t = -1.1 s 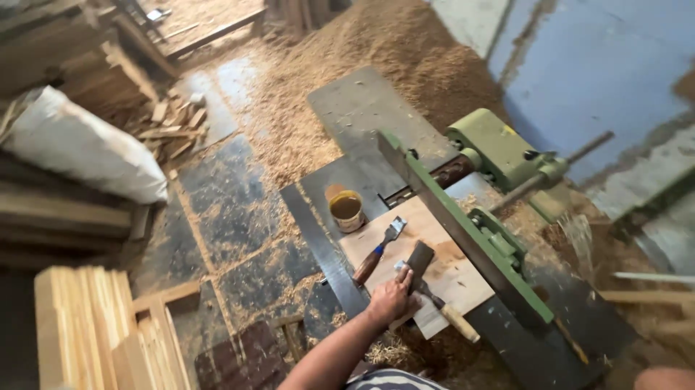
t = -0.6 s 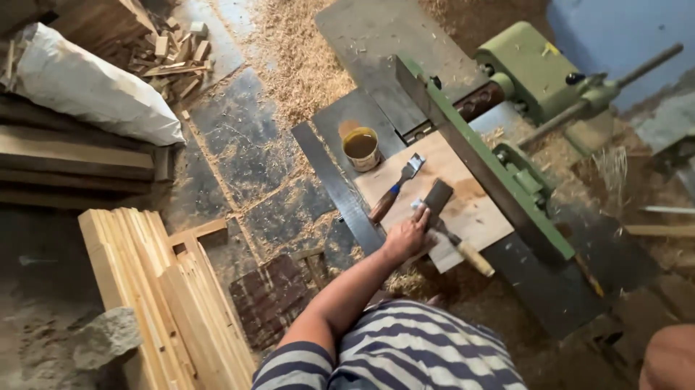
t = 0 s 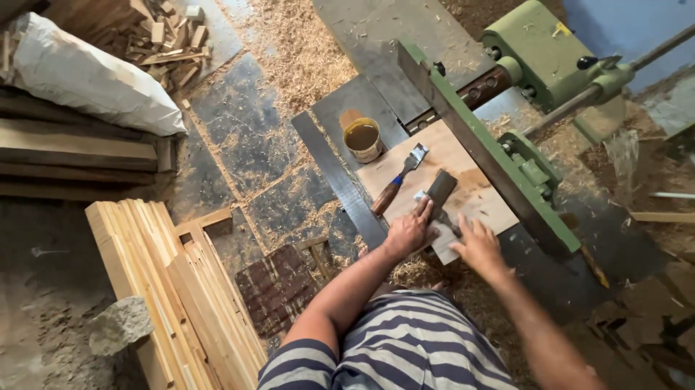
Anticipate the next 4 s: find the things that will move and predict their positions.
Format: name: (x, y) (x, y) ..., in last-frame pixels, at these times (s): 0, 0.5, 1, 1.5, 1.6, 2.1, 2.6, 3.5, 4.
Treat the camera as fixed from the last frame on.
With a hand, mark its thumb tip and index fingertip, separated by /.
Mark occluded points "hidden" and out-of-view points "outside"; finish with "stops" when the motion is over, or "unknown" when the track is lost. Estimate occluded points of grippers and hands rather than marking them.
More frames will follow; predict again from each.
chisel with pale wooden handle: (455, 231) (459, 227) (465, 219) (478, 214) (474, 217) (456, 235) (453, 233) (450, 237) (452, 228)
dark rectangular sharpening stone: (439, 193) (451, 179) (452, 176) (453, 168) (447, 180) (443, 187) stops
left hand: (438, 233)/(429, 200) (443, 236)/(432, 202) (444, 234)/(433, 203) (446, 200)/(433, 178) (442, 209)/(428, 185) (444, 241)/(434, 209) (446, 235)/(433, 200) (444, 237)/(432, 204) (440, 239)/(432, 206)
right hand: (453, 242)/(460, 212) (461, 241)/(459, 223) (472, 229)/(466, 216) (477, 229)/(484, 212) (474, 230)/(479, 212) (466, 245)/(457, 228) (461, 237)/(455, 221) (459, 244)/(453, 225) (462, 246)/(453, 226)

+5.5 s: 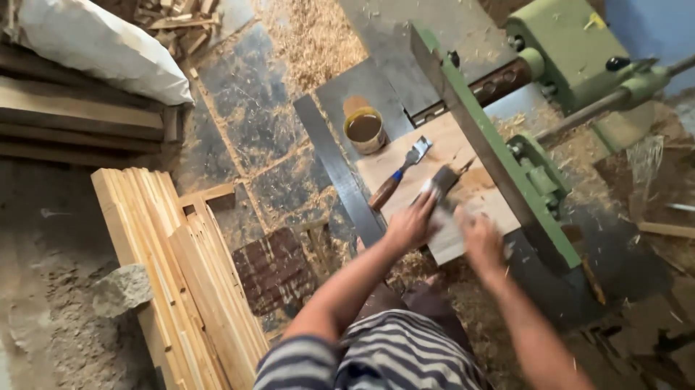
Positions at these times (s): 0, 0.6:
chisel with pale wooden handle: (458, 214) (468, 198)
left hand: (441, 230)/(434, 193) (447, 213)/(440, 176)
right hand: (471, 230)/(458, 211) (475, 217)/(462, 196)

